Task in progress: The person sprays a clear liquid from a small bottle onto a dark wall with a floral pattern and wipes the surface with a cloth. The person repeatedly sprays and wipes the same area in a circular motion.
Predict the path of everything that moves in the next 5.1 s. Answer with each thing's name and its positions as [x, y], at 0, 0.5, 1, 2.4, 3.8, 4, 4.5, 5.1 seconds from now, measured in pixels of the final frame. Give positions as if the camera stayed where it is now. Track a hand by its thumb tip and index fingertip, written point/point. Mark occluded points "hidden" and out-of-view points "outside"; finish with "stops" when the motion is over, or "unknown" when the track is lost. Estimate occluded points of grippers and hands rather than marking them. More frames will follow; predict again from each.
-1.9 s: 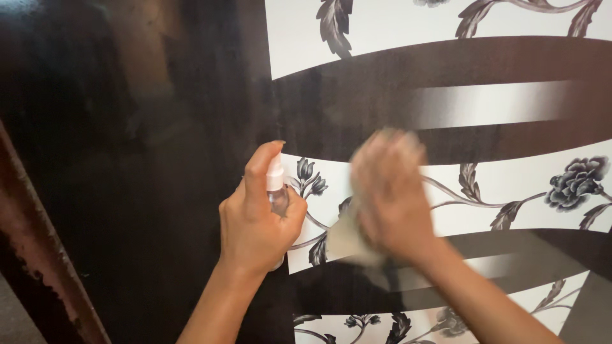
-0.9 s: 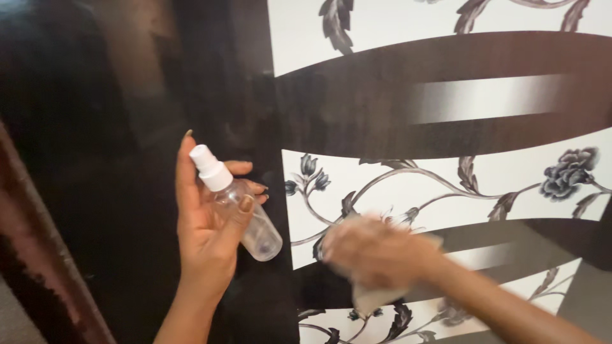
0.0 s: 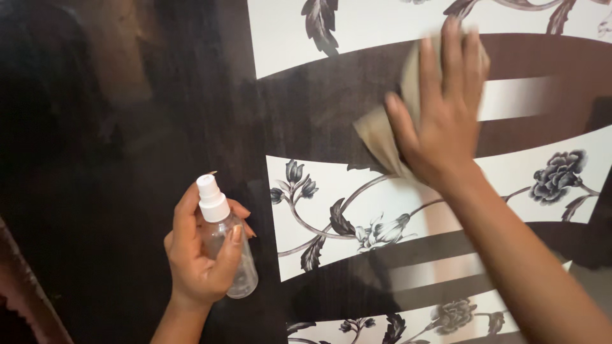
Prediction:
small clear spray bottle: [225, 239] [225, 241] [225, 241] [226, 249] [223, 250] [223, 250] [223, 252] [210, 262]
beige cloth: [416, 110] [364, 282] [275, 184] [289, 196] [327, 133] [308, 289] [307, 111] [412, 154]
left hand: [235, 227]/[211, 181] [233, 227]/[211, 180] [234, 229]/[202, 179] [233, 235]/[195, 183] [229, 241]/[189, 189] [230, 240]/[193, 187] [228, 241]/[188, 188] [215, 250]/[178, 196]
right hand: [388, 99]/[425, 38] [339, 298]/[316, 263] [260, 197]/[247, 143] [264, 207]/[270, 146] [304, 144]/[334, 72] [278, 310]/[258, 262] [289, 94]/[320, 25] [388, 159]/[419, 97]

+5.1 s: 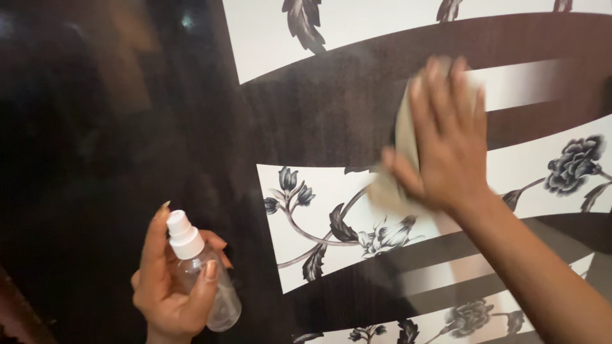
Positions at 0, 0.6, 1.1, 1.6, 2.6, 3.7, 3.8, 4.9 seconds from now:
small clear spray bottle: [202, 273] [202, 271] [203, 275] [200, 272] [198, 271] [195, 276] [196, 277] [313, 206]
beige cloth: [413, 148] [438, 173] [377, 296] [313, 157] [326, 301] [420, 113] [342, 137] [304, 181]
left hand: [208, 260]/[165, 206] [210, 258]/[168, 205] [210, 261]/[172, 208] [207, 257]/[167, 208] [206, 255]/[168, 207] [205, 263]/[161, 214] [206, 264]/[162, 215] [315, 224]/[312, 184]
right hand: [387, 155]/[418, 87] [415, 174]/[459, 104] [351, 315]/[331, 265] [289, 153]/[307, 87] [302, 310]/[276, 276] [392, 105]/[451, 40] [320, 141]/[357, 69] [304, 273]/[294, 190]

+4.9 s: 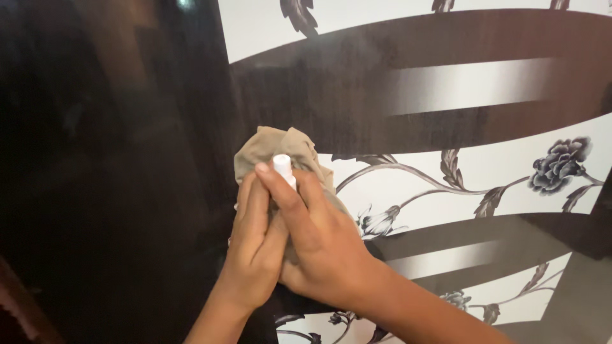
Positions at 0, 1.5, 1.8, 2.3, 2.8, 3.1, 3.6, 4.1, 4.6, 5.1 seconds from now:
small clear spray bottle: [285, 183] [421, 117] [415, 115] [413, 114] [419, 119] [417, 118] [419, 117] stops
beige cloth: [277, 158] [220, 255] [121, 108] [81, 224] [249, 236] [126, 182] [198, 260] [266, 209] [197, 128] [157, 253]
left hand: [286, 201]/[287, 162] [271, 255]/[281, 203] [145, 79]/outside [123, 209]/[89, 154] [318, 224]/[325, 177] [173, 147]/[118, 93] [251, 239]/[239, 196] [319, 192]/[303, 142] [254, 91]/[189, 15] [221, 237]/[192, 177]
right hand: [274, 248]/[263, 165] [421, 116]/[460, 63] [414, 113]/[453, 64] [413, 117]/[453, 62] [416, 120]/[481, 51] [414, 117]/[475, 50] [417, 121]/[478, 52] [418, 119]/[478, 51] [420, 120]/[479, 54] [422, 127]/[480, 60]

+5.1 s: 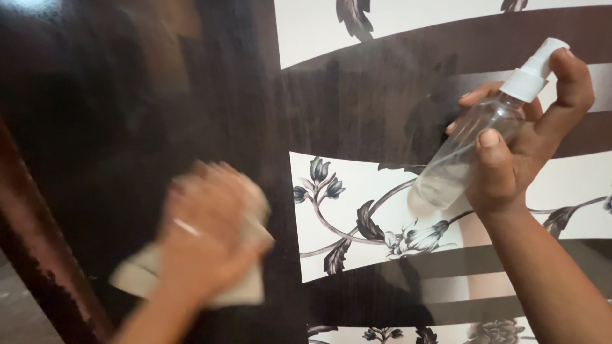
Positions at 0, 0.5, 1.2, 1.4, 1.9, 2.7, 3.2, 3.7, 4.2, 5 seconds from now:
small clear spray bottle: [483, 129] [489, 133] [500, 137] [500, 136] [496, 140] [486, 141] [484, 143] [490, 141] [487, 144] [491, 137]
beige cloth: [206, 248] [329, 248] [325, 189] [331, 257] [339, 140] [316, 213] [284, 119] [191, 198] [314, 248] [198, 159]
left hand: [263, 238]/[240, 178] [395, 261]/[399, 192] [389, 183]/[378, 116] [391, 258]/[400, 199] [405, 127]/[390, 46] [382, 211]/[369, 146] [320, 80]/[276, 20] [219, 171]/[165, 113] [378, 235]/[380, 183] [235, 125]/[169, 60]
right hand: [481, 139]/[552, 70] [484, 145]/[554, 83] [492, 140]/[554, 84] [492, 139]/[545, 86] [489, 141]/[540, 91] [484, 146]/[530, 94] [481, 147]/[574, 81] [486, 146]/[572, 77] [484, 151]/[563, 74] [488, 146]/[573, 79]

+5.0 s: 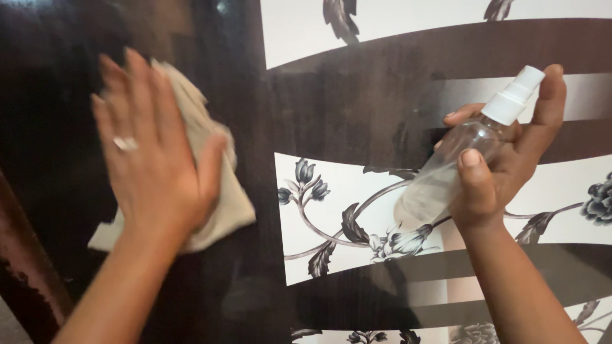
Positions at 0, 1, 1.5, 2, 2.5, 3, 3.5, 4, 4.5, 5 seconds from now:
small clear spray bottle: [469, 148] [457, 149] [453, 151] [454, 153] [460, 153] [460, 149] [474, 171] [330, 209] [224, 244] [217, 246]
beige cloth: [182, 167] [281, 145] [203, 167] [247, 270] [315, 177] [209, 187] [318, 199] [314, 199] [328, 220] [334, 121]
left hand: [220, 135]/[154, 70] [341, 117]/[308, 46] [251, 145]/[204, 77] [315, 266]/[309, 208] [373, 168]/[358, 100] [250, 161]/[189, 96] [382, 195]/[365, 130] [356, 202]/[350, 151] [223, 215]/[225, 189] [222, 220]/[221, 194]
right hand: [465, 157]/[542, 94] [456, 160]/[527, 96] [455, 162]/[523, 94] [453, 165]/[518, 97] [458, 166]/[529, 98] [458, 163]/[530, 95] [489, 173]/[535, 97] [318, 225]/[363, 153] [306, 246]/[301, 204] [314, 136]/[343, 69]

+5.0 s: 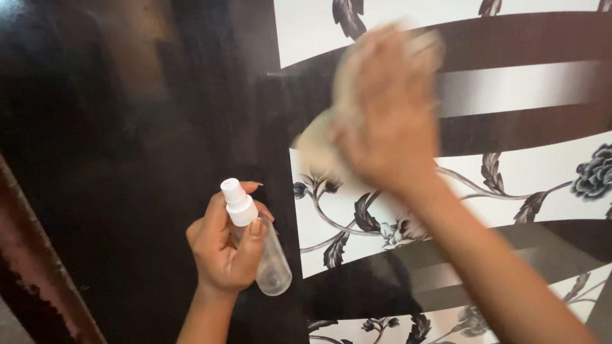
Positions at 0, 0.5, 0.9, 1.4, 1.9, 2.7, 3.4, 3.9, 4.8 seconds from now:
small clear spray bottle: [254, 239] [256, 243] [257, 241] [254, 245] [253, 249] [244, 253] stops
beige cloth: [359, 110] [494, 111] [350, 282] [423, 99] [465, 190] [471, 140] [436, 198] [316, 202] [323, 253]
left hand: [258, 212]/[253, 187] [255, 217]/[253, 193] [260, 215]/[258, 192] [255, 219]/[252, 194] [255, 222]/[252, 198] [247, 229]/[246, 202] [247, 234]/[246, 205] [248, 232]/[246, 202] [252, 231]/[249, 204]
right hand: [338, 126]/[367, 58] [468, 111]/[520, 50] [341, 306]/[321, 257] [404, 105]/[458, 41] [434, 198]/[496, 130] [456, 145]/[500, 77] [417, 213]/[440, 146] [306, 223]/[306, 159] [314, 272]/[300, 216]

